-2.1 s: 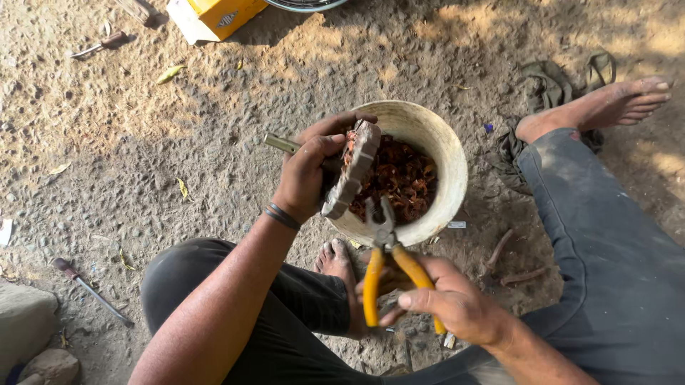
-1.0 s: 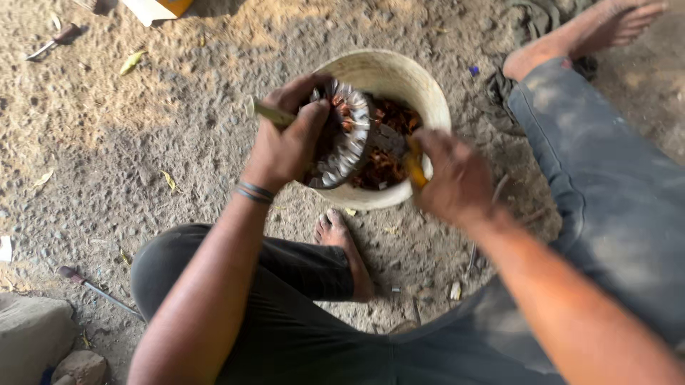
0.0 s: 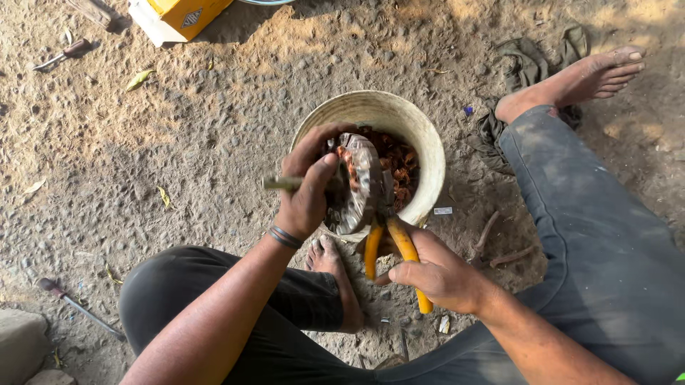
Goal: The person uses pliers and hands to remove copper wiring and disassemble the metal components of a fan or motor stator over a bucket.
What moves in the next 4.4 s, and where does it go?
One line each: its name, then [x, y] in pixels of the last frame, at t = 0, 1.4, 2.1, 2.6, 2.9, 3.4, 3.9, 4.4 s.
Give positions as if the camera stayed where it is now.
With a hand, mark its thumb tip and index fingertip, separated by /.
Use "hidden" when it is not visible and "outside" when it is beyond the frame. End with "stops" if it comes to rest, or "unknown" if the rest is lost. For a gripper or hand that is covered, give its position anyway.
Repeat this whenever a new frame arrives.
round metal fan stator with shaft: [353, 183] [324, 159] [334, 179] [339, 188] [343, 186] [356, 158] [337, 168] [348, 172]
yellow-handled pliers: [387, 233] [385, 210] [388, 219] [380, 244] [392, 231] [415, 171] [393, 202] [398, 202]
left hand: [330, 156]/[347, 124] [304, 134]/[331, 118] [324, 148]/[353, 126] [334, 159]/[364, 137] [331, 153]/[365, 130] [335, 126]/[342, 108] [322, 136]/[348, 121] [334, 142]/[355, 125]
right hand: [392, 271]/[371, 238] [401, 248]/[371, 226] [404, 264]/[380, 238] [380, 285]/[380, 272] [386, 246]/[390, 241] [424, 183]/[440, 161] [391, 234]/[393, 213] [393, 228]/[397, 180]

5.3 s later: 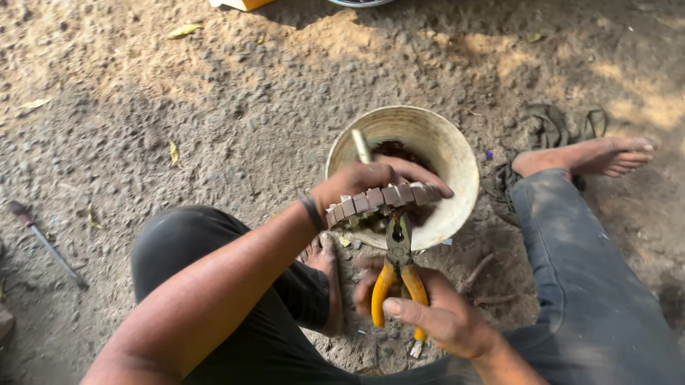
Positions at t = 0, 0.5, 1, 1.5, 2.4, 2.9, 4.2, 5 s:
round metal fan stator with shaft: [382, 203] [371, 202] [386, 216] [407, 178] [394, 194] [392, 229] [409, 191] [387, 220]
yellow-handled pliers: [398, 269] [409, 259] [402, 288] [434, 223] [429, 242] [411, 297] [434, 221] [426, 287]
left hand: [394, 175]/[440, 187] [390, 175]/[410, 172] [410, 193]/[443, 205] [385, 153]/[396, 135] [394, 164]/[418, 156] [413, 213]/[446, 224] [387, 155]/[400, 148] [421, 202]/[431, 224]
right hand: [391, 306]/[363, 280] [403, 289]/[395, 288] [392, 332]/[384, 311] [416, 230]/[424, 218] [418, 262]/[425, 226] [394, 327]/[383, 326] [425, 215]/[430, 211] [434, 324]/[402, 319]

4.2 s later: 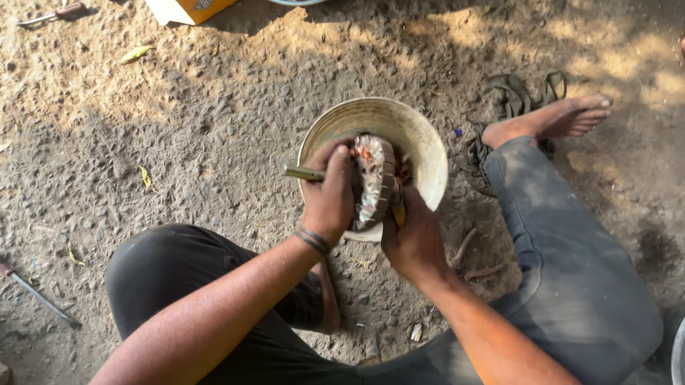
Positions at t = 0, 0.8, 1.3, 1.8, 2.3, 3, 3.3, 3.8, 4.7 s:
round metal fan stator with shaft: [369, 182] [349, 214] [322, 165] [344, 160] [357, 161] [366, 160] [368, 165] [352, 157] [368, 174]
yellow-handled pliers: [398, 209] [391, 277] [468, 182] [390, 195] [396, 206] [402, 206] [397, 217] [401, 186] [392, 237]
left hand: [342, 149]/[355, 140] [380, 191]/[394, 212] [306, 134]/[332, 133] [318, 134]/[325, 110] [338, 142]/[336, 109] [351, 153]/[344, 106] [351, 145]/[359, 106] [342, 125]/[340, 122] [350, 155]/[366, 91]
right hand: [388, 203]/[393, 199] [401, 313]/[371, 312] [433, 213]/[431, 207] [385, 231]/[384, 216] [387, 230]/[383, 221] [387, 236]/[386, 238] [383, 233]/[386, 236] [401, 199]/[406, 191] [376, 266]/[363, 239]

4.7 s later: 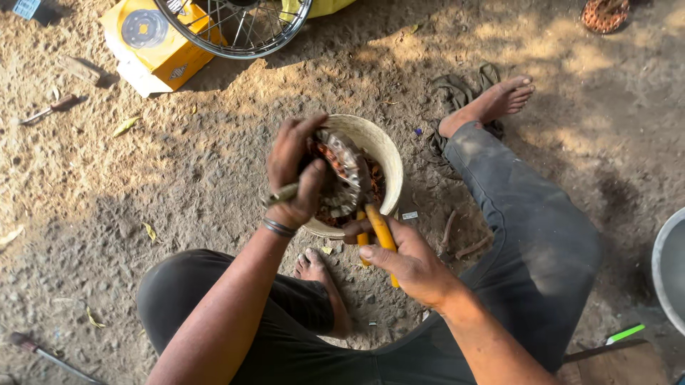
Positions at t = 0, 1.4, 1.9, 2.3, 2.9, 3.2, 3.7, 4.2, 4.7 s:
round metal fan stator with shaft: [337, 173] [347, 172] [352, 189] [322, 168] [328, 166] [323, 173] [329, 179] [338, 189] [341, 193]
yellow-handled pliers: [372, 225] [385, 199] [420, 162] [419, 198] [409, 196] [406, 191] [415, 204] [384, 218] [386, 225]
small clump of copper wire: hidden hidden [387, 174] [397, 163] [369, 184] hidden hidden hidden hidden
left hand: [320, 160]/[321, 114] [324, 153]/[330, 131] [349, 159]/[363, 171] [301, 152]/[332, 154] [303, 138]/[320, 139] [305, 154]/[329, 146] [306, 158]/[327, 153] [323, 170]/[351, 160] [332, 173]/[353, 165]
right hand: [365, 250]/[350, 234] [370, 213]/[374, 190] [438, 149]/[439, 133] [409, 217]/[416, 194] [426, 220]/[421, 198] [429, 220]/[418, 196] [434, 232]/[424, 207] [394, 249]/[379, 229] [388, 249]/[386, 242]

